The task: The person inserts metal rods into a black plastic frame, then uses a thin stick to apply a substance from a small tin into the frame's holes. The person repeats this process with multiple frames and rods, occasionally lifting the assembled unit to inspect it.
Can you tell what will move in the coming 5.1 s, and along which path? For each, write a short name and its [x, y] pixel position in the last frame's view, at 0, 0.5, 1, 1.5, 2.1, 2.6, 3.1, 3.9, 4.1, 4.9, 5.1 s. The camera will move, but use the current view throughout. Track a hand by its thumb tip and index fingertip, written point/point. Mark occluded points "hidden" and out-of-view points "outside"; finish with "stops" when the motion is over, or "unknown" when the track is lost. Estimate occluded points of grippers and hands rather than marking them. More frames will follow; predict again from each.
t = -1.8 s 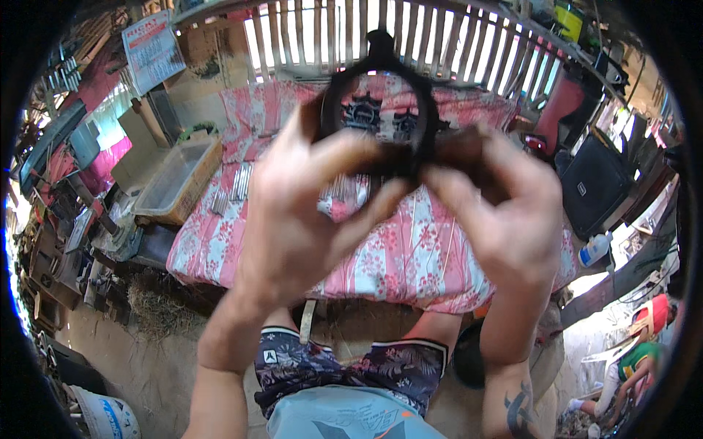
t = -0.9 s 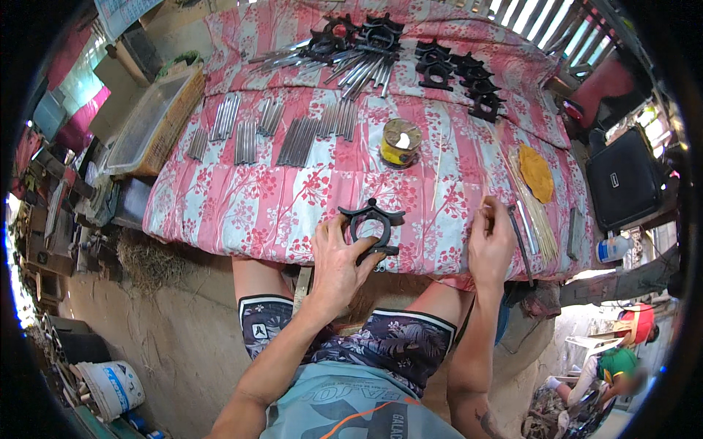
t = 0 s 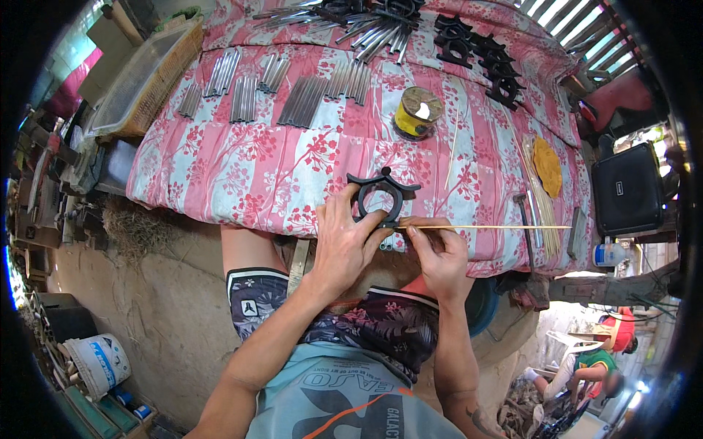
black pagoda-shaped wind chime frame with metal tubes: [381, 199] [381, 200] [382, 198] [383, 201] [387, 201] [388, 202] [384, 203] [385, 203] [385, 203] [384, 204] [386, 221]
thin bamboo stick: [483, 227] [471, 242] [488, 191] hidden hidden hidden [487, 176] stops
thin bamboo stick: [453, 151] [453, 151] [453, 151] [481, 143] [478, 71] [491, 103] [471, 203] [476, 203] [466, 231] [485, 160] [472, 182]
left hand: [386, 233]/[381, 211] [387, 234]/[382, 211] [392, 230]/[386, 210] [392, 234]/[386, 214] [394, 234]/[387, 216] [394, 234]/[389, 214] [391, 237]/[385, 219] [392, 237]/[385, 215] [391, 236]/[385, 216] [390, 237]/[384, 219] [387, 259]/[383, 236]
right hand: [410, 229]/[409, 222] [400, 235]/[401, 227] [485, 219]/[493, 219] [464, 153]/[467, 151] [432, 103]/[432, 101] [453, 113]/[448, 111] [413, 224]/[415, 219] [409, 225]/[412, 222] [407, 230]/[409, 225] [448, 205]/[448, 205] [531, 225]/[537, 232]

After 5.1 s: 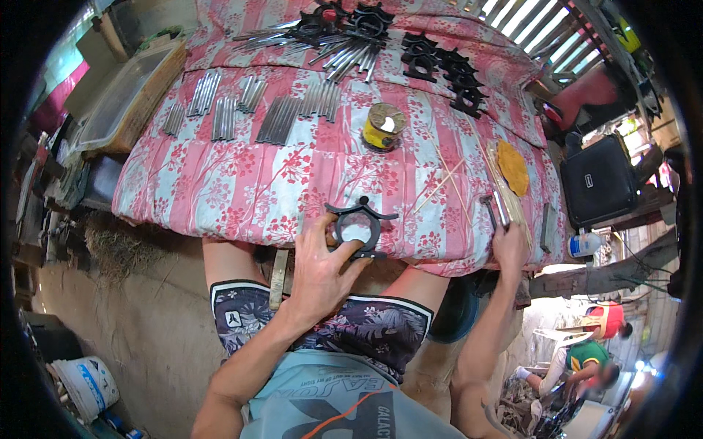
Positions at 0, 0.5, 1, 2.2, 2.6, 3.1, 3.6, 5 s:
black pagoda-shaped wind chime frame with metal tubes: [358, 227] [358, 215] [356, 214] [357, 218] [357, 218] [357, 218] [353, 217] [368, 215]
small hammer: [492, 219] [495, 223] [512, 225] [401, 268] [392, 262] [413, 260] [484, 228] [484, 228]
silver thread snips: [501, 209] [501, 209] [501, 209] [501, 209] [501, 209] [501, 209] [500, 198] [448, 238]
left hand: [362, 263]/[356, 242] [366, 247]/[358, 227] [365, 245]/[358, 225] [364, 251]/[357, 232] [363, 250]/[357, 231] [364, 247]/[357, 229] [362, 257]/[369, 238] [364, 234]/[368, 219]
right hand: [501, 224]/[508, 230] [499, 232]/[505, 232] [513, 232]/[517, 233] [404, 290]/[403, 270] [398, 289]/[395, 263] [413, 276]/[414, 255] [493, 209]/[499, 208] [385, 250]/[382, 236]

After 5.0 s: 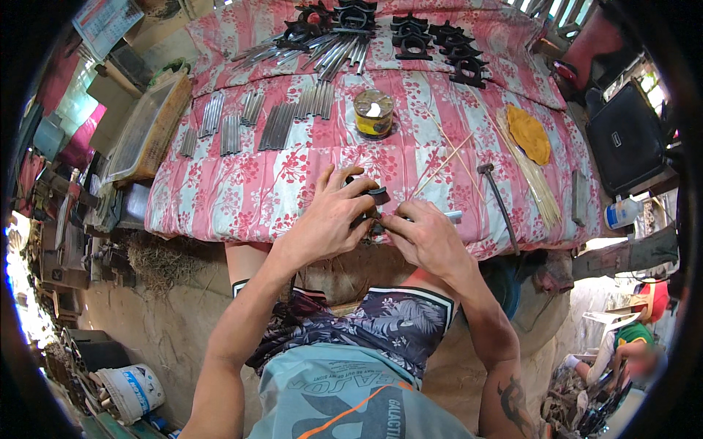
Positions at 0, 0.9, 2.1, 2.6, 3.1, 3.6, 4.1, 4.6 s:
black pagoda-shaped wind chime frame with metal tubes: [368, 204] [368, 208] [366, 151] hidden hidden hidden hidden hidden
silver thread snips: [439, 217] [507, 182] [542, 209] stops
left hand: [367, 223]/[369, 208] [362, 237]/[360, 224] [382, 299]/[380, 290] [381, 296]/[380, 289] stops
right hand: [391, 238]/[386, 223] [516, 201]/[517, 191] [403, 173]/[379, 99] unknown

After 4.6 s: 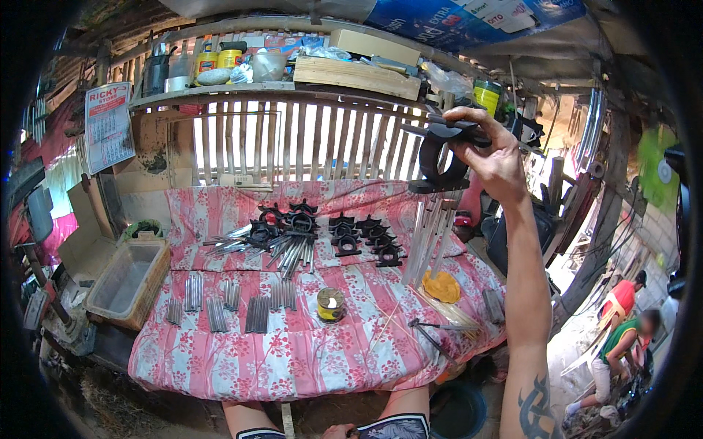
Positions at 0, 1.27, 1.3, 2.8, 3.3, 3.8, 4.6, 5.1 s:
black pagoda-shaped wind chime frame with metal tubes: [445, 156] [439, 116] [438, 115] [418, 103] [423, 101] [432, 95] [332, 172] [246, 231]
right hand: [452, 143]/[446, 115] [452, 109]/[437, 86] [452, 108]/[436, 83] [427, 95]/[418, 76] [434, 94]/[420, 79] [439, 84]/[427, 65] [340, 158]/[330, 148] [247, 219]/[245, 209]

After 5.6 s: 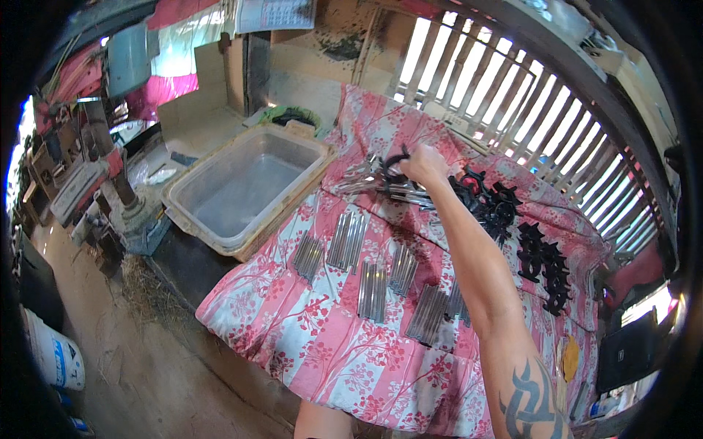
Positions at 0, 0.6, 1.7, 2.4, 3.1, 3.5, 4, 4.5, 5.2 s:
black pagoda-shaped wind chime frame with metal tubes: [395, 168] [446, 226] stops
silver thread snips: hidden hidden [543, 395] outside outside outside [543, 407] [553, 410] [553, 410]
thin black thread: hidden hidden outside outside outside outside outside [517, 424] [498, 395]
left hand: outside outside outside/[444, 427] outside outside outside outside [514, 430]/[518, 421] [454, 336]/[448, 322]
right hand: [403, 165]/[417, 158] [450, 215]/[465, 208] [545, 400]/[549, 392] outside outside/[386, 438] outside [539, 418]/[541, 412] [519, 425]/[517, 410] [497, 398]/[498, 397]

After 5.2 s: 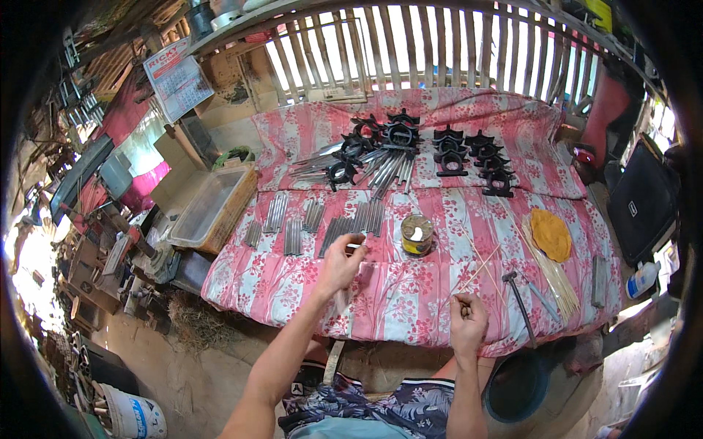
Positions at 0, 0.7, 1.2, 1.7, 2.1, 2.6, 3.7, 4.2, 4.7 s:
short silver metal tube: hidden hidden [378, 231] [365, 276] [380, 315] [382, 317] [381, 308] [388, 301] [395, 307]
thin black thread: [455, 296] [451, 296] [451, 295] [430, 298] [400, 312] [387, 315] [385, 311] [385, 309] [394, 290]
left hand: [364, 248]/[362, 240] [384, 233]/[380, 236] [377, 231]/[366, 231] [375, 284]/[375, 278] [373, 315]/[383, 299] [372, 317]/[381, 303] [376, 307]/[382, 297] [379, 315]/[383, 301] [383, 290]/[389, 286]
right hand: [454, 299]/[456, 299] [452, 301]/[454, 299] [451, 299]/[454, 299] [429, 302]/[432, 298] [401, 314]/[405, 310] [392, 318]/[396, 316] [389, 314]/[394, 312] [390, 308]/[394, 305] [402, 292]/[406, 284]

